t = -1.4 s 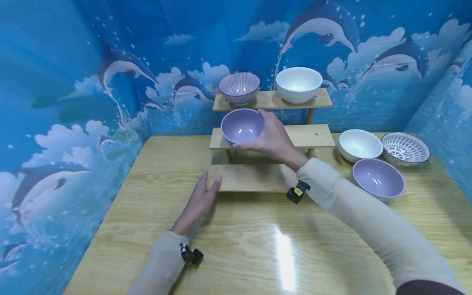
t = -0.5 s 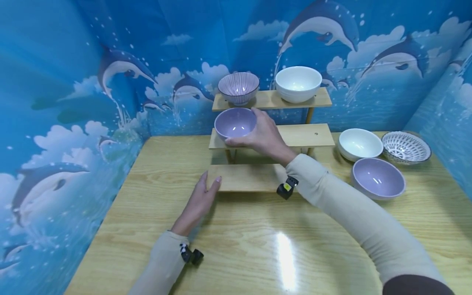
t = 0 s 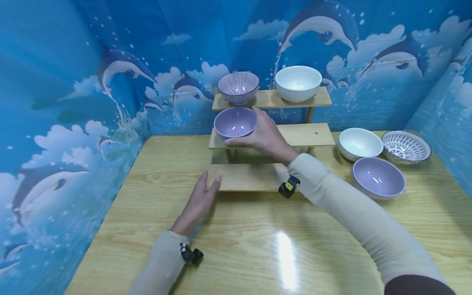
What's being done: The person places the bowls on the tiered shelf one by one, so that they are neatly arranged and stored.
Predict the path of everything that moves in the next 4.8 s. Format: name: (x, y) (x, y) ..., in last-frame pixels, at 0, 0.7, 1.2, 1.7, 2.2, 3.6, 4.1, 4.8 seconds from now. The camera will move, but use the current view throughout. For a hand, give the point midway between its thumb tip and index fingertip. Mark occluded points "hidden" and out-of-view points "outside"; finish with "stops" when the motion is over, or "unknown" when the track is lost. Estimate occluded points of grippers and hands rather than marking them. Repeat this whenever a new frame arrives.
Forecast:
right hand: (236, 123) (259, 124) (286, 132) (323, 139) (357, 150) (391, 177) (384, 178) (384, 178)

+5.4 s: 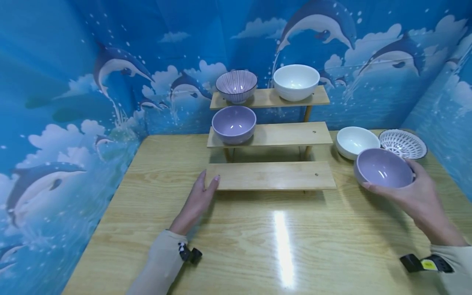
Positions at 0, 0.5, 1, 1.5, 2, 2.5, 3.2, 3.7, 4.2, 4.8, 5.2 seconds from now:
large purple bowl: (383, 170) (378, 160) (370, 146) (353, 135) (335, 131) (318, 129) (303, 126) (299, 123) stops
right hand: (388, 171) (380, 161) (369, 147) (357, 136) (340, 129) (321, 127) (307, 124) (301, 121) (296, 120) (296, 120) (306, 119)

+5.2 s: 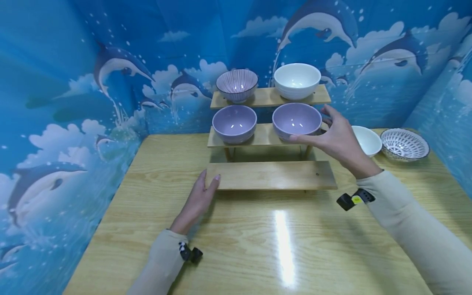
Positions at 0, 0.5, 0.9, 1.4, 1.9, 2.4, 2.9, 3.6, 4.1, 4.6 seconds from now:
right hand: (307, 119) (339, 121) (375, 123) (410, 130) (419, 142) (418, 147) (413, 147) (410, 145) (411, 146) (414, 143)

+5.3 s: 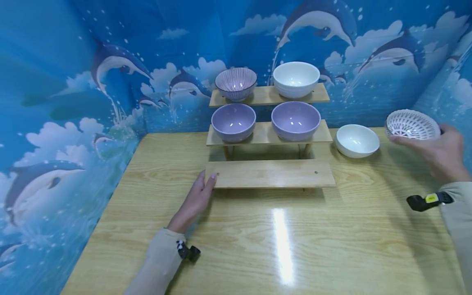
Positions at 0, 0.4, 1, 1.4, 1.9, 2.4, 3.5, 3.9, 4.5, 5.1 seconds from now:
white bowl with black dash pattern: (412, 127) (403, 122) (384, 121) (371, 126) (350, 133) (316, 145) (254, 173) (244, 175) (238, 172) (235, 168)
right hand: (419, 129) (409, 125) (392, 123) (378, 127) (359, 135) (322, 148) (259, 174) (248, 176) (243, 172) (237, 169)

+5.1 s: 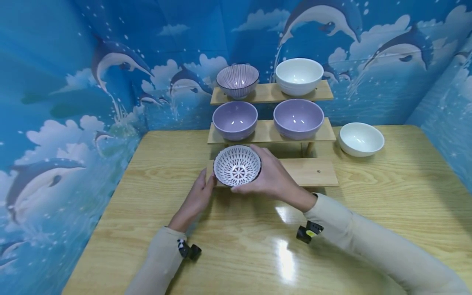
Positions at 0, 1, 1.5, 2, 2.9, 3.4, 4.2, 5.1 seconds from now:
right hand: (238, 167) (263, 170) (306, 170) (343, 161) (375, 145) (374, 142) (362, 141) (369, 142)

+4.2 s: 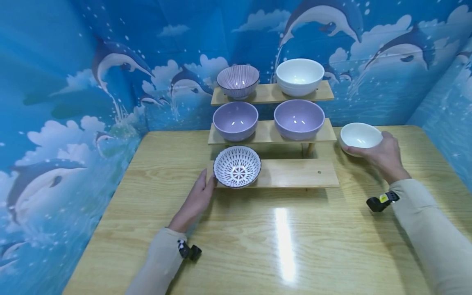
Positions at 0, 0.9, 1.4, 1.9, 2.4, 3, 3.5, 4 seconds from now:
plain white bowl: (361, 139) (370, 140) (375, 140) (368, 147) (350, 157) (325, 165) (311, 166) (305, 166)
right hand: (363, 141) (370, 143) (374, 143) (368, 149) (355, 158) (328, 165) (313, 166) (307, 166)

